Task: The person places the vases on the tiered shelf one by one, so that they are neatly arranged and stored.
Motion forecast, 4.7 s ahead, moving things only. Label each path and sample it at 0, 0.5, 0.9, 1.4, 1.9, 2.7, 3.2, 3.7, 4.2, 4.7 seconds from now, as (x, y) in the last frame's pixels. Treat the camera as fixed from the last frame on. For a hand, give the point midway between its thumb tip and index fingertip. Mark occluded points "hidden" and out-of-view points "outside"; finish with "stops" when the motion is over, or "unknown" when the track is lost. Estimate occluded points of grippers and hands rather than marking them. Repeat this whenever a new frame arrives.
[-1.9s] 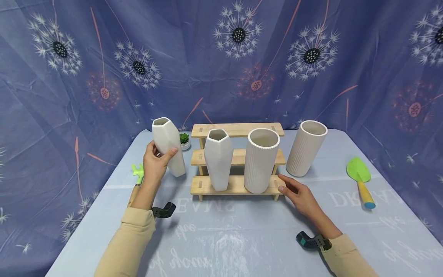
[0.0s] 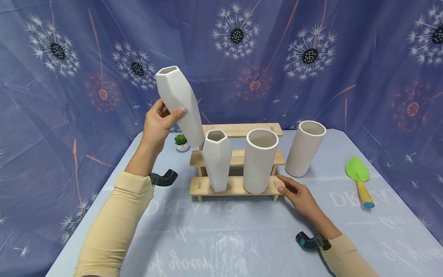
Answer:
white faceted vase: (181, 105) (189, 99) (198, 97) (209, 96) (211, 96) stops
left hand: (179, 102) (187, 94) (196, 92) (207, 93) (210, 93) (211, 93) (206, 98) (194, 109) (189, 123) (186, 143)

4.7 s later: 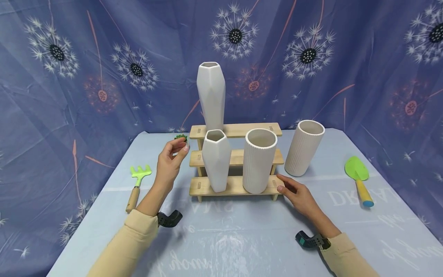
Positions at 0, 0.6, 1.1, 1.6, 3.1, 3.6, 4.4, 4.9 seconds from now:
left hand: (185, 143) (190, 168) (194, 180) (198, 184) stops
right hand: (280, 183) (279, 182) (279, 182) (279, 182) (292, 177) (305, 171) (309, 156) (307, 151)

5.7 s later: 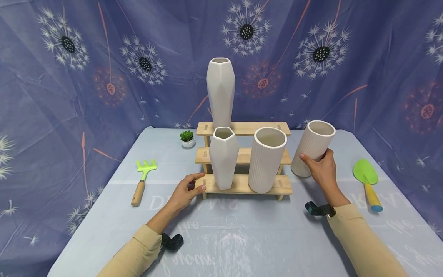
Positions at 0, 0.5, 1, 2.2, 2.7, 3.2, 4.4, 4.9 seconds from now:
white ribbed cylindrical vase: (313, 148) (314, 149) (320, 141) (316, 111) (306, 101) (290, 98) (271, 96) hidden
right hand: (316, 150) (317, 150) (323, 144) (317, 112) (306, 103) (291, 100) (271, 97) unknown

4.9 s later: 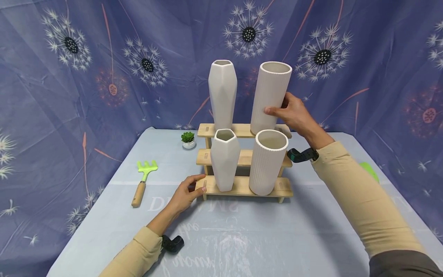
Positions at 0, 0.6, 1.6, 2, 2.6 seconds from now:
left hand: (205, 184) (204, 184) (203, 183) (194, 181) (186, 168)

